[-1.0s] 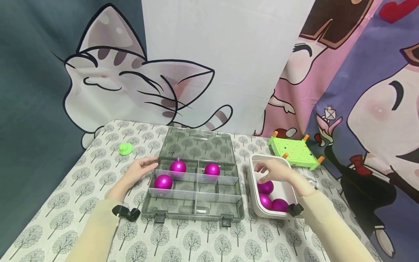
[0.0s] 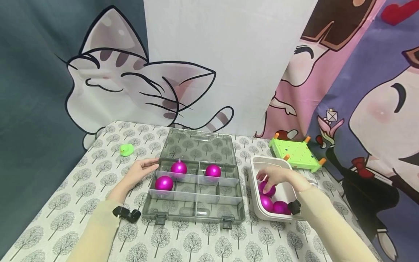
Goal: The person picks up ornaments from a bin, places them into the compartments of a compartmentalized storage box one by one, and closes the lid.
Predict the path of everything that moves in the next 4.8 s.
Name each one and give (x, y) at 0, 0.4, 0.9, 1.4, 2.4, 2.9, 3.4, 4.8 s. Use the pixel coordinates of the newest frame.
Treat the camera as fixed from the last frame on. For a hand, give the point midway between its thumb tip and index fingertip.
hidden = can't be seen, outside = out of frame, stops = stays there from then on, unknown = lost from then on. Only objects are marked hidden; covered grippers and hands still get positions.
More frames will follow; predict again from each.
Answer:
magenta ball ornament: (267, 189) (267, 189) (267, 189) (267, 189) (266, 168) (256, 154) (232, 149) (188, 166)
right hand: (261, 188) (262, 192) (262, 193) (262, 192) (261, 169) (251, 153) (226, 148) (182, 167)

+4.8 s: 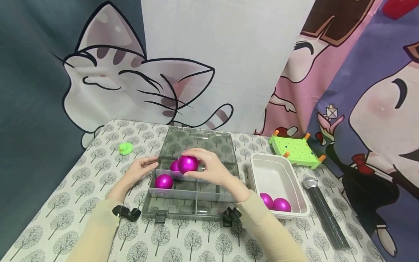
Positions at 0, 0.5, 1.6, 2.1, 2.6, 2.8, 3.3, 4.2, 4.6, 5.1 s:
magenta ball ornament: (188, 164) (184, 174) (183, 180) (183, 181) stops
right hand: (182, 166) (176, 175) (175, 182) (175, 183) (176, 184) (176, 184) (177, 184) (206, 158) (233, 158) (251, 173)

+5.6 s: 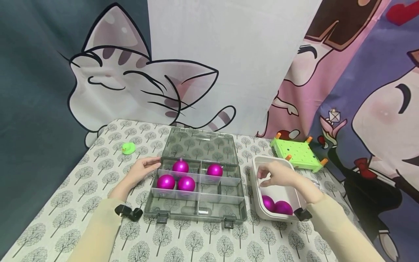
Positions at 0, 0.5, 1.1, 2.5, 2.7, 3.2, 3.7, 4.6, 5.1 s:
magenta ball ornament: (267, 204) (267, 204) (267, 203) (267, 202) (267, 202) (268, 197) (270, 177) (238, 157) (221, 165)
right hand: (261, 184) (264, 192) (265, 202) (267, 207) (268, 208) (267, 201) (269, 180) (235, 158) (218, 166)

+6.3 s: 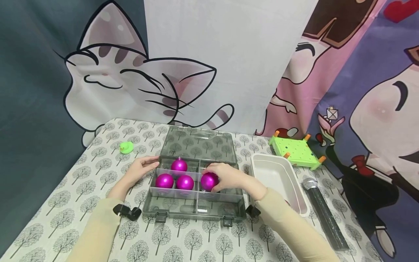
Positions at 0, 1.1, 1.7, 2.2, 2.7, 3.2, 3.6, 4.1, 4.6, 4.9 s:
right hand: (207, 184) (208, 178) (233, 161) (258, 165) (267, 176) (270, 189) (273, 200) (276, 208) stops

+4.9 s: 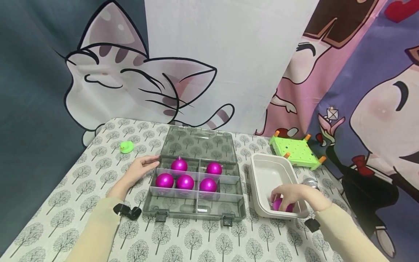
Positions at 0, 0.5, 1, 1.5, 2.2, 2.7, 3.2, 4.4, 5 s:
magenta ball ornament: (283, 205) (283, 196) (280, 175) (259, 158) (236, 173) (234, 181) (232, 182) (228, 189) (228, 189)
right hand: (279, 210) (277, 199) (274, 177) (254, 159) (231, 177) (230, 186) (228, 189) (227, 171) (230, 138)

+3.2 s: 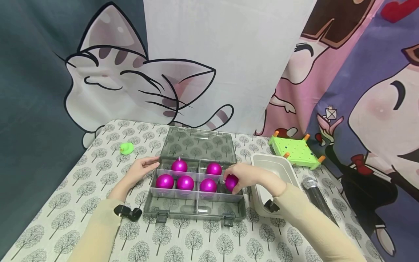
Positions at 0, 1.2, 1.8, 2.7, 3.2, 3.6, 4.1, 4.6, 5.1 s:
right hand: (229, 189) (227, 172) (229, 138) (234, 140) (233, 146) (235, 151) (233, 154) (234, 151) (234, 146)

